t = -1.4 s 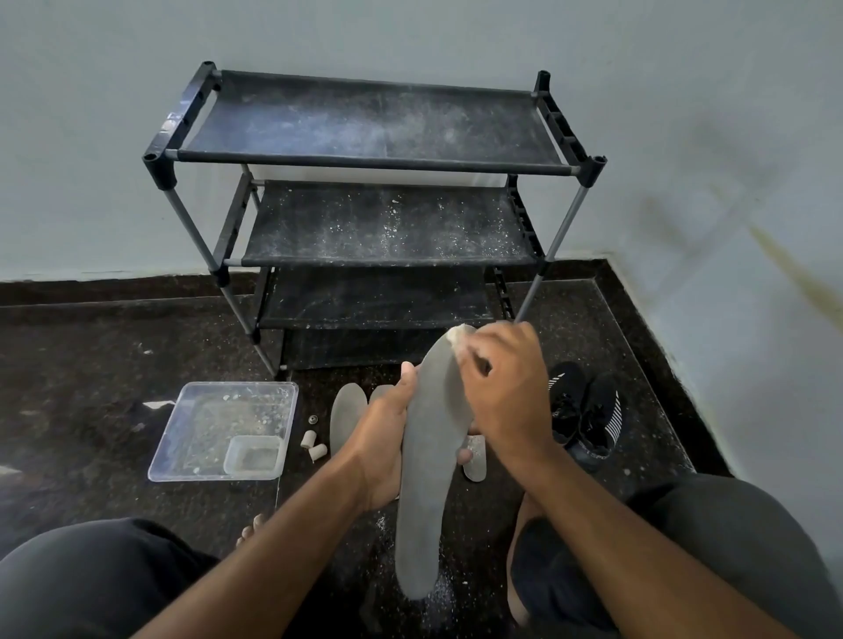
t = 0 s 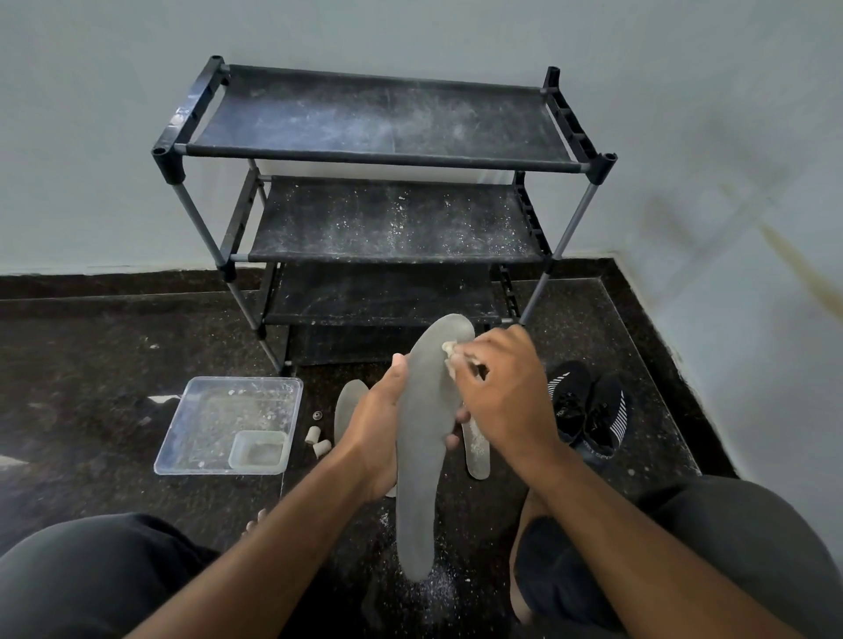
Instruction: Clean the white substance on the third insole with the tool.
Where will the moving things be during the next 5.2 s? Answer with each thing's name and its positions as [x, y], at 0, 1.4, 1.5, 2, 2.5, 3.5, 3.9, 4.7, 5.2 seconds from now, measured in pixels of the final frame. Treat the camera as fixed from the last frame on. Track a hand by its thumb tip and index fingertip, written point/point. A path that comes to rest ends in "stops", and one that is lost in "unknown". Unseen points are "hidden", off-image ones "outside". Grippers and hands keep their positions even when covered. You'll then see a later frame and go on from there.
grey insole (third): [425, 441] [428, 447] [435, 457] [432, 458] [433, 456] [434, 460] [425, 436] [396, 392] [396, 401]
small white cleaning wad: [452, 354] [461, 348] [467, 346] [471, 342] [465, 354] [448, 351] [410, 386] [426, 382] [393, 383]
left hand: [406, 350]/[467, 374] [424, 354]/[466, 366] [430, 361]/[477, 378] [431, 366]/[474, 373] [434, 363]/[471, 370] [428, 365]/[477, 391] [401, 348]/[454, 370] [344, 325]/[398, 338] [345, 332]/[410, 344]
right hand: [455, 352]/[453, 355] [467, 348]/[467, 352] [471, 345]/[472, 349] [475, 345]/[473, 345] [468, 352]/[465, 351] [456, 354]/[453, 359] [410, 384]/[413, 395] [430, 374]/[426, 367] [399, 395]/[395, 381]

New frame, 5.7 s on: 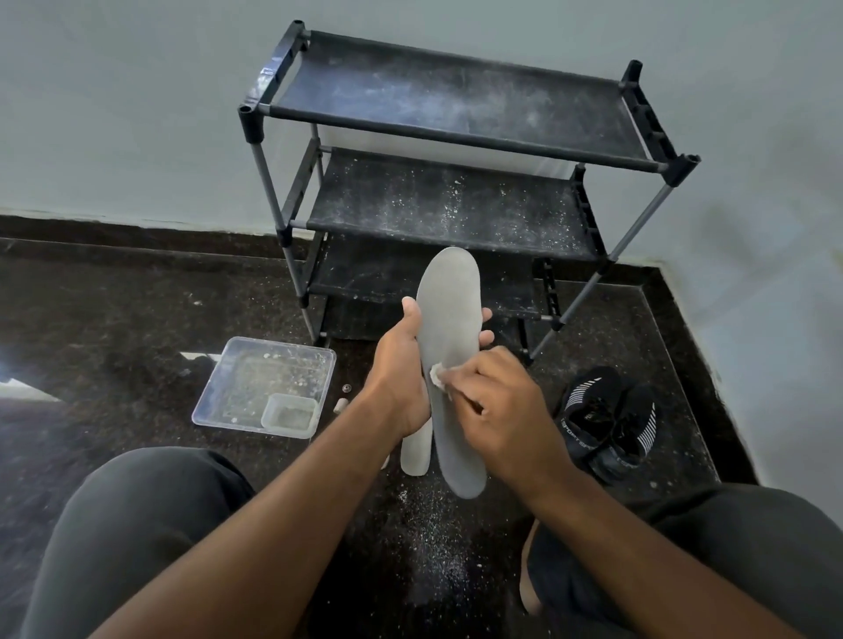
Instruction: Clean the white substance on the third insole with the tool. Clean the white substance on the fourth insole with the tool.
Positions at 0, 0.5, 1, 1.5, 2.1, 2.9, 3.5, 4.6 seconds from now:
grey insole (third): [453, 362] [422, 355] [423, 386] [452, 435] [455, 438] [444, 448] stops
grey insole (fourth): [515, 439] [515, 439] [515, 439] [515, 439] [515, 439] [515, 439] [521, 356] [663, 347]
small white cleaning wad: [439, 377] [426, 415] [491, 402] [494, 431] [479, 425] hidden hidden [545, 336]
left hand: [410, 299]/[482, 319] [383, 289]/[456, 303] [393, 322]/[446, 335] [428, 376]/[453, 397] [445, 408]/[456, 410] [471, 406]/[481, 404] [481, 399]/[490, 399] [456, 301]/[508, 333]
right hand: [444, 376]/[442, 376] [431, 426]/[426, 433] [491, 376]/[492, 411] [483, 412]/[494, 428] [477, 415]/[484, 417] [512, 403]/[508, 407] [517, 412]/[514, 409] [552, 346]/[539, 338]

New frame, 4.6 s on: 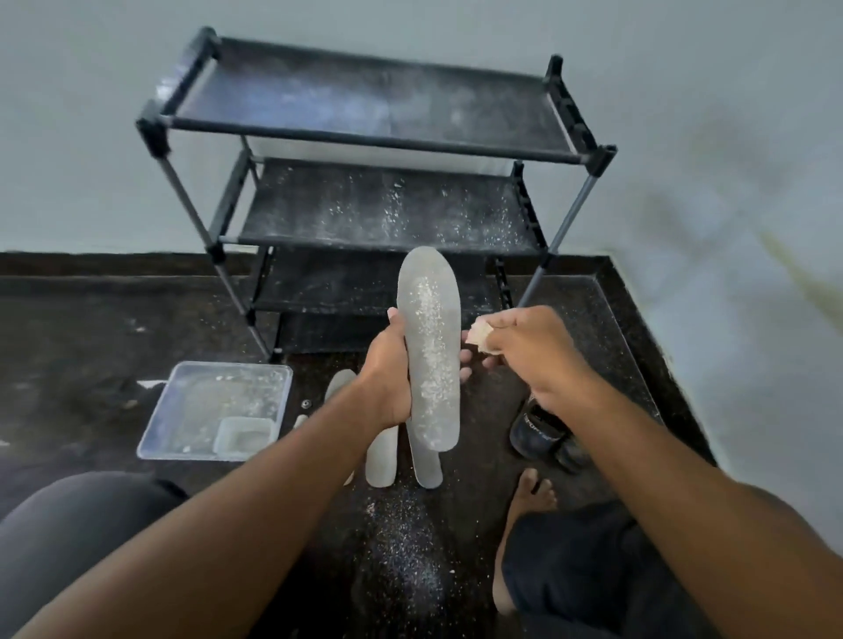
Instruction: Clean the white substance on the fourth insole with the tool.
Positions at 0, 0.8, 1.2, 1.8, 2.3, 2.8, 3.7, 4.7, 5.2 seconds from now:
grey insole (fourth): [432, 349] [402, 412] [406, 408] [401, 395] [397, 388] [413, 407] [423, 415] [428, 435] [430, 431]
small white cleaning wad: [481, 335] [410, 405] [404, 423] [397, 429] [416, 408] [414, 409] [447, 346] [415, 369] [428, 344]
left hand: [393, 306]/[450, 334] [354, 368]/[414, 379] [363, 362]/[427, 380] [354, 353]/[426, 374] [345, 351]/[411, 361] [374, 361]/[439, 380] [386, 360]/[447, 383] [402, 368]/[455, 407] [404, 367]/[461, 406]
right hand: [489, 344]/[475, 337] [417, 404]/[426, 405] [410, 425]/[422, 434] [401, 433]/[411, 437] [419, 413]/[416, 405] [414, 410]/[417, 408] [451, 347]/[447, 346] [422, 371]/[421, 381] [446, 351]/[439, 351]

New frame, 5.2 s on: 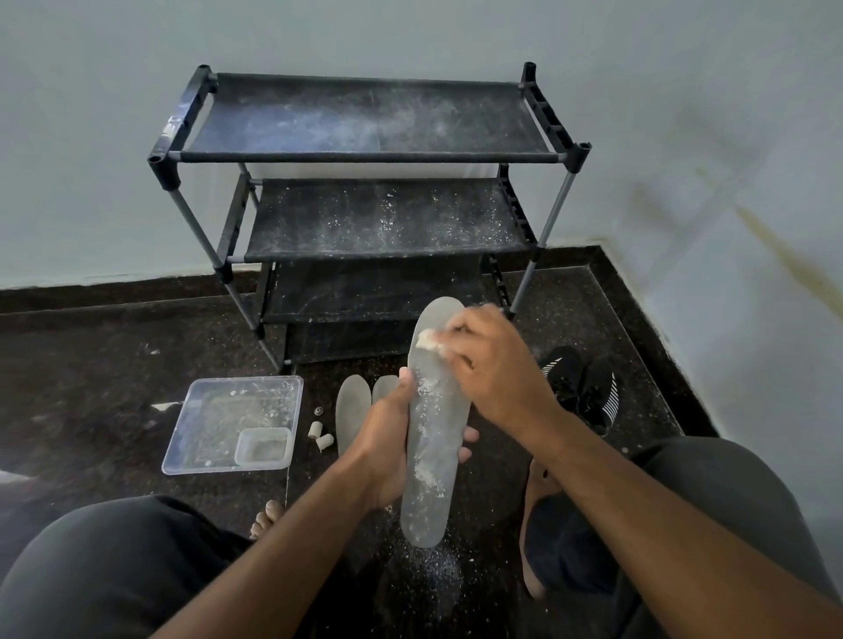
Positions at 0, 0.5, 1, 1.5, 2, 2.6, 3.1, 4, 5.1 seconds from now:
grey insole (fourth): [436, 422] [430, 413] [429, 412] [424, 411] [425, 406] [426, 416] [418, 403] [420, 392] [401, 376]
small white cleaning wad: [428, 340] [443, 338] [432, 352] [421, 392] [430, 364] [410, 380] [407, 422] [416, 402] [421, 437]
left hand: [408, 364]/[463, 397] [397, 360]/[459, 387] [397, 361]/[454, 387] [392, 362]/[447, 376] [391, 357]/[450, 372] [405, 362]/[459, 379] [389, 358]/[445, 371] [382, 354]/[435, 370] [362, 349]/[420, 359]
right hand: [445, 345]/[439, 346] [461, 338]/[442, 334] [444, 351]/[441, 353] [429, 397]/[427, 395] [439, 379]/[429, 368] [421, 383]/[413, 390] [425, 411]/[411, 419] [432, 404]/[419, 402] [430, 439]/[422, 436]

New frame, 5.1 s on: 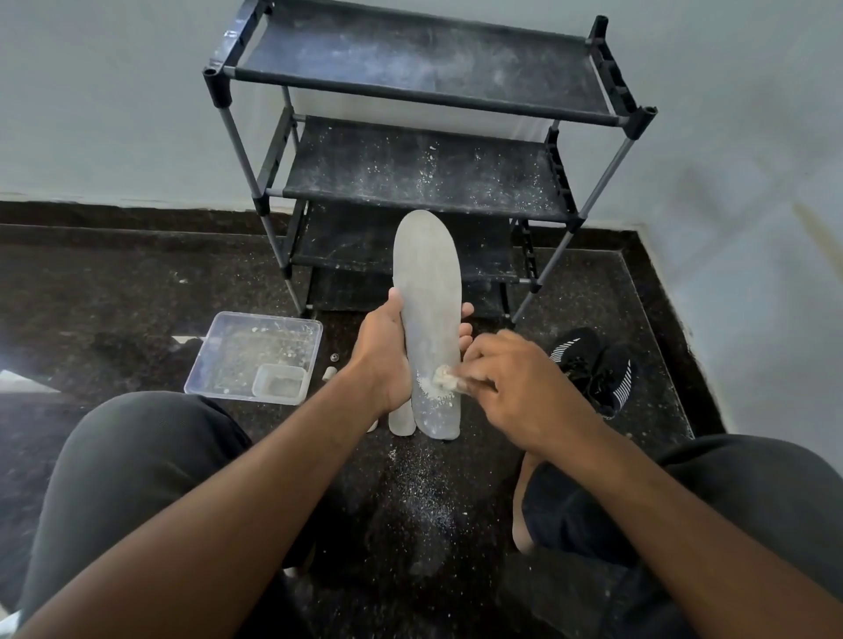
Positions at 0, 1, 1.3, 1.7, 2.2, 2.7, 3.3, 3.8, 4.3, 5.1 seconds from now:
grey insole (fourth): [429, 323] [427, 323] [433, 328] [444, 335] [432, 328] [429, 333] [437, 334] [418, 332] [420, 329] [431, 330]
small white cleaning wad: [445, 379] [442, 410] [448, 413] [435, 376] [428, 415] [446, 435] [433, 393] [419, 422] [427, 392] [419, 356]
left hand: [395, 291]/[450, 309] [396, 292]/[455, 310] [401, 295]/[459, 313] [413, 302]/[470, 325] [399, 295]/[458, 318] [395, 299]/[453, 319] [405, 299]/[461, 321] [384, 297]/[443, 315] [386, 297]/[442, 318] [398, 291]/[454, 317]
right hand: [454, 382]/[445, 379] [443, 412]/[455, 423] [450, 415]/[454, 420] [443, 375]/[436, 375] [438, 411]/[433, 411] [446, 431]/[448, 433] [440, 402]/[441, 407] [421, 423]/[431, 438] [433, 393]/[435, 399] [426, 365]/[429, 381]

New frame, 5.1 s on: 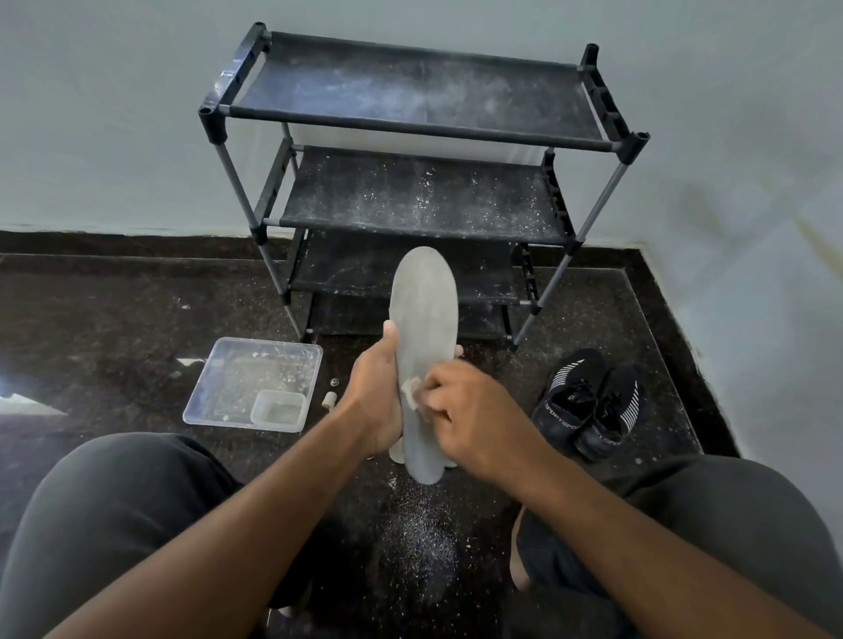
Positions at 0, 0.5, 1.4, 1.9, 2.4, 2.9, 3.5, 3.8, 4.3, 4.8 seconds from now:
grey insole (fourth): [424, 361] [399, 360] [412, 359] [426, 360] [436, 380] [442, 398] [451, 411] [453, 411] [443, 411] [446, 407]
small white cleaning wad: [411, 390] [392, 459] [421, 387] [431, 393] [423, 406] [435, 377] [456, 352] [465, 341] [445, 372] [465, 366]
left hand: [390, 322]/[448, 347] [362, 325]/[426, 346] [374, 326]/[432, 346] [388, 323]/[442, 349] [411, 336]/[463, 365] [429, 344]/[478, 378] [455, 351]/[496, 397] [457, 352]/[499, 398] [445, 355]/[487, 393] [438, 348]/[490, 396]
right hand: [418, 399]/[422, 415] [399, 458]/[402, 472] [427, 399]/[432, 404] [429, 401]/[441, 414] [427, 411]/[437, 432] [442, 388]/[452, 414] [467, 359]/[470, 382] [481, 350]/[483, 372] [445, 384]/[451, 405] [473, 355]/[471, 363]

